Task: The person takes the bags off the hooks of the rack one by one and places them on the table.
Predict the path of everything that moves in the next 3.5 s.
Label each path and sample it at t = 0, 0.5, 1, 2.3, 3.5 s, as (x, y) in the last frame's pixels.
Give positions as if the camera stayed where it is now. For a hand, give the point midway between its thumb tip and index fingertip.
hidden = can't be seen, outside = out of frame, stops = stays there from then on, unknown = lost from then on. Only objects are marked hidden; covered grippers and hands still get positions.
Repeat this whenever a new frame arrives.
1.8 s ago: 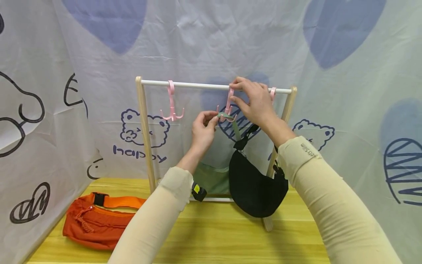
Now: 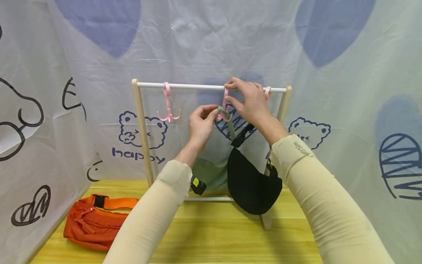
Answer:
left hand: (215, 109) (219, 108) (222, 109) (225, 111) (211, 115)

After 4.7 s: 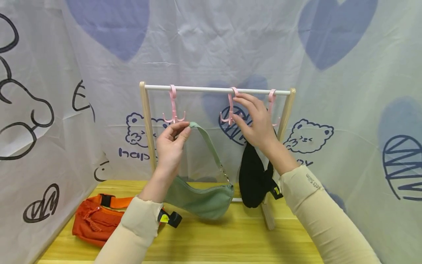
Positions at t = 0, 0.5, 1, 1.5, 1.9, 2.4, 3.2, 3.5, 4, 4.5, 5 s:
green shoulder bag: (201, 201) (199, 206) (198, 205) (199, 211) (197, 216) (201, 219) (208, 222) (210, 223) (213, 219) (217, 217) (218, 217)
left hand: (191, 126) (184, 129) (180, 131) (180, 135) (174, 136) (172, 138) (175, 152) (178, 160) (180, 170) (177, 174) (187, 187)
right hand: (231, 108) (228, 144) (223, 175) (222, 197) (225, 195) (233, 191) (241, 191) (244, 190) (247, 189) stops

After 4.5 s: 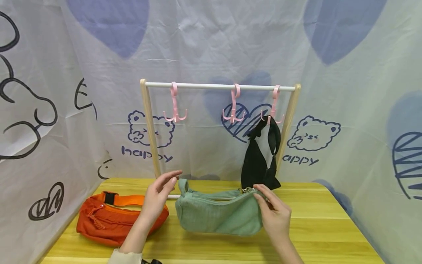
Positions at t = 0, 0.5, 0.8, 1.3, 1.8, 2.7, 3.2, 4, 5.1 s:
green shoulder bag: (220, 216) (221, 217) (223, 217) (221, 220) (215, 224) (203, 225) (206, 226) (207, 228) (209, 232)
left hand: (179, 173) (189, 185) (191, 189) (189, 187) (188, 187) (181, 190) (184, 197) (185, 201) (188, 191)
right hand: (252, 188) (253, 188) (254, 187) (251, 188) (243, 192) (231, 196) (232, 198) (232, 202) (234, 188)

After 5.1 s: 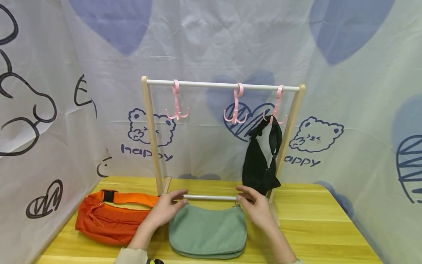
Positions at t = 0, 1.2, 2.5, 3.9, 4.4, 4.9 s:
black crossbody bag: (257, 172) (257, 172) (257, 172) (257, 176) (256, 177) (265, 190)
left hand: (188, 191) (212, 169) (244, 145) (258, 120) stops
right hand: (235, 188) (270, 150) (274, 91) stops

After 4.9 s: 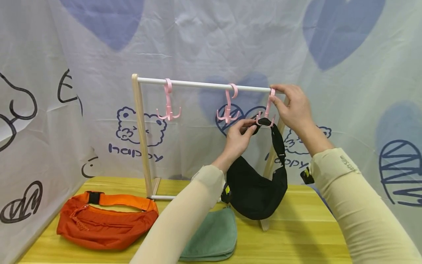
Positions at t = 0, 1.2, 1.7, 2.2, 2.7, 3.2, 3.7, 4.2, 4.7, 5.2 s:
black crossbody bag: (256, 192) (257, 192) (255, 191) (252, 187) (251, 185) (249, 181) (250, 174) (253, 178) stops
left hand: (252, 124) (252, 124) (251, 120) (251, 115) (252, 111) (251, 108) (252, 106) (257, 106) (260, 107) (263, 106)

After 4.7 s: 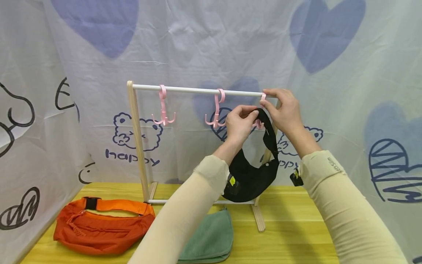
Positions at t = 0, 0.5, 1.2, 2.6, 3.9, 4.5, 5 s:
black crossbody bag: (249, 180) (251, 179) (250, 179) (241, 192) (226, 197) (223, 200) (219, 199)
left hand: (253, 111) (255, 110) (256, 111) (241, 114) (220, 122) (216, 124) (212, 125)
right hand: (258, 98) (258, 98) (258, 98) (258, 97) (258, 128) (246, 158) (241, 178)

